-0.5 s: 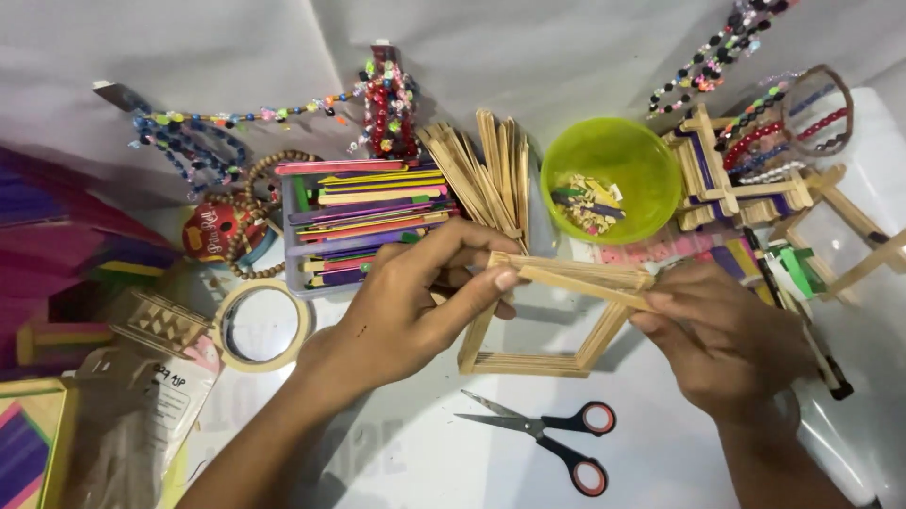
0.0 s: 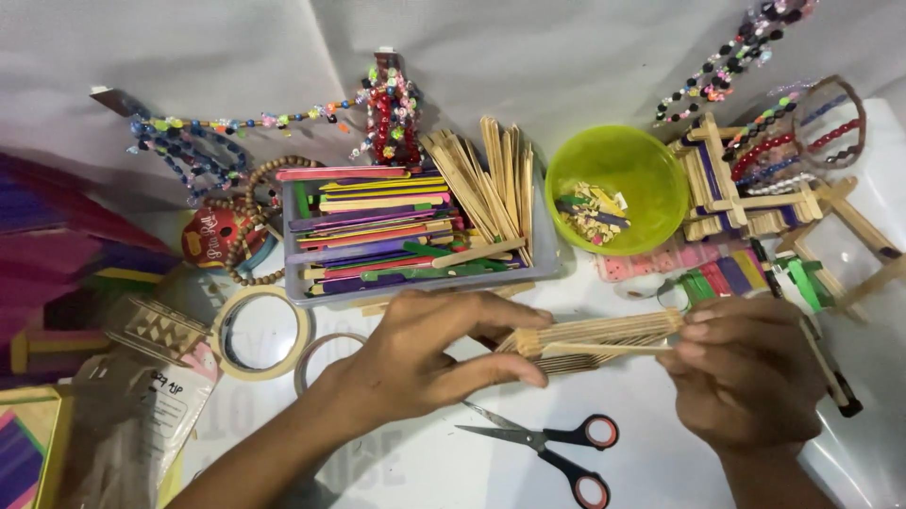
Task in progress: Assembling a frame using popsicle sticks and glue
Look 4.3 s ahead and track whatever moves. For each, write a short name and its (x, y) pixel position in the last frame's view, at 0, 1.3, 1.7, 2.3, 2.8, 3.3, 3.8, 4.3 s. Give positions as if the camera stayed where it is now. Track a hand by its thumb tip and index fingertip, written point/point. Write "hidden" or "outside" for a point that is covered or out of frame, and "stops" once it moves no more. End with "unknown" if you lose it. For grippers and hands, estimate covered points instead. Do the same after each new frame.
square popsicle stick frame: (583, 344) (588, 354) (588, 354) (583, 353) (591, 345) (580, 335) (555, 340) (547, 361)
left hand: (537, 382)/(537, 321) (547, 387)/(548, 332) (542, 383)/(546, 325) (540, 376)/(546, 327) (509, 353)/(532, 326) (504, 339)/(533, 320) (507, 319)/(526, 290) (504, 297)/(511, 289)
right hand: (661, 345)/(683, 352) (656, 357)/(665, 364) (657, 358)/(667, 371) (651, 359)/(661, 368) (667, 384)/(696, 337) (658, 381)/(671, 344) (651, 372)/(661, 334) (646, 337)/(647, 314)

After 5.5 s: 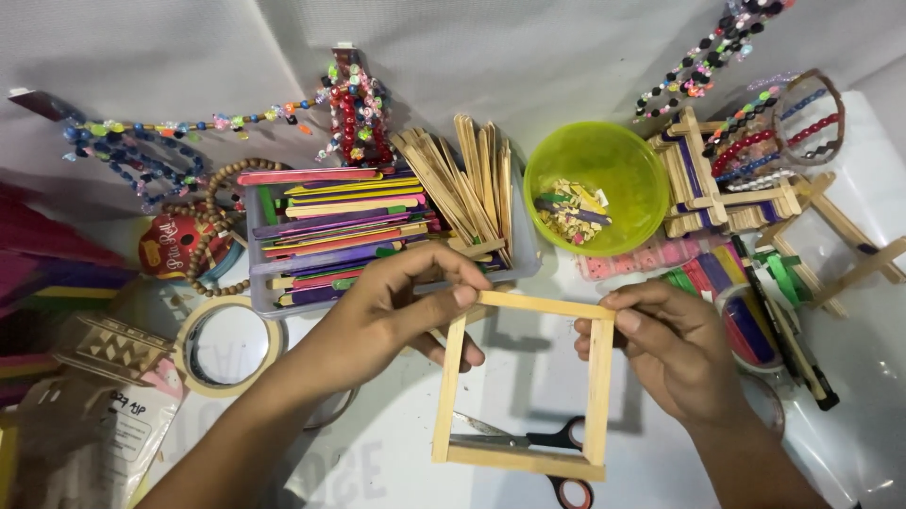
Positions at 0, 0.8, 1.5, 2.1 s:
square popsicle stick frame: (527, 385) (519, 374) (522, 399) (503, 352)
right hand: (624, 321)/(610, 304) (607, 322)/(593, 297) (622, 389)/(603, 339) (584, 348)/(577, 267)

